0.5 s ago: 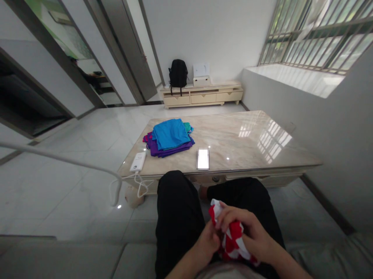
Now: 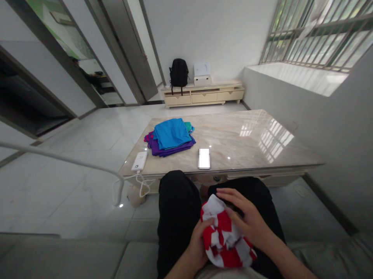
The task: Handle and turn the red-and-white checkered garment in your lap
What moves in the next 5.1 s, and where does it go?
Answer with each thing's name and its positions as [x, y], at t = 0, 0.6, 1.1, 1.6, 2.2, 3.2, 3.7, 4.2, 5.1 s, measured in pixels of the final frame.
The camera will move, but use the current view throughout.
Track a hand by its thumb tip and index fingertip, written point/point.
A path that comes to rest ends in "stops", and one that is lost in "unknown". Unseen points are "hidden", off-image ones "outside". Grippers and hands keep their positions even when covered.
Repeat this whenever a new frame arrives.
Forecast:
red-and-white checkered garment: [224, 236] [232, 228] [243, 211] [245, 208] [233, 225] [223, 213] [228, 201] [226, 225] [220, 210]
left hand: [214, 220]/[217, 212] [214, 224]/[226, 221] [222, 215]/[227, 212] [248, 248]/[235, 208] [226, 218]/[221, 207] [204, 208]/[210, 197] [203, 209]/[210, 202] [213, 211]/[223, 217] [197, 199]/[206, 198]
right hand: [228, 211]/[217, 196] [240, 194]/[238, 197] [265, 189]/[265, 185] [254, 192]/[251, 189] [238, 212]/[234, 216] [231, 210]/[223, 209] [248, 196]/[245, 192] [236, 207]/[227, 189] [246, 205]/[235, 187]

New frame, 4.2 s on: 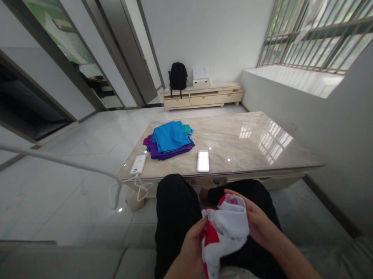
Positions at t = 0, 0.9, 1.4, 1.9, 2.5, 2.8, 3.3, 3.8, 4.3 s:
red-and-white checkered garment: [225, 230] [219, 215] [218, 219] [224, 225] [227, 225] [235, 228] [239, 204] [237, 206] [228, 208]
left hand: [212, 216]/[222, 222] [195, 203]/[205, 203] [199, 202]/[208, 203] [206, 205]/[210, 207] [210, 209]/[208, 201] [207, 213]/[210, 211] [204, 217]/[213, 208] [212, 207]/[216, 193] [205, 188]/[201, 190]
right hand: [235, 212]/[226, 193] [246, 210]/[234, 190] [236, 210]/[229, 207] [232, 223]/[227, 227] [233, 221]/[230, 225] [243, 207]/[244, 217] [272, 183]/[265, 177] [274, 184]/[265, 182] [261, 212]/[252, 200]

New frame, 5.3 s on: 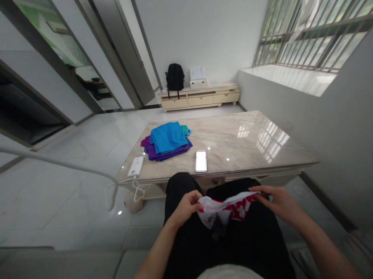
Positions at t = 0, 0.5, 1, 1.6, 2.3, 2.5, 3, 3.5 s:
red-and-white checkered garment: [224, 209] [226, 212] [227, 208] [220, 198] [222, 191] [223, 192] [222, 199] [221, 201]
left hand: [205, 206]/[200, 203] [211, 210]/[210, 210] [207, 203]/[210, 210] [199, 186]/[201, 202] [230, 205]/[226, 190] [229, 208]/[228, 190] [220, 200]/[211, 179] [219, 202]/[215, 199]
right hand: [256, 195]/[248, 190] [256, 198]/[247, 194] [256, 194]/[253, 192] [245, 187]/[244, 191] [226, 197]/[226, 199] [227, 200]/[229, 200] [229, 201]/[229, 204] [237, 191]/[231, 192]

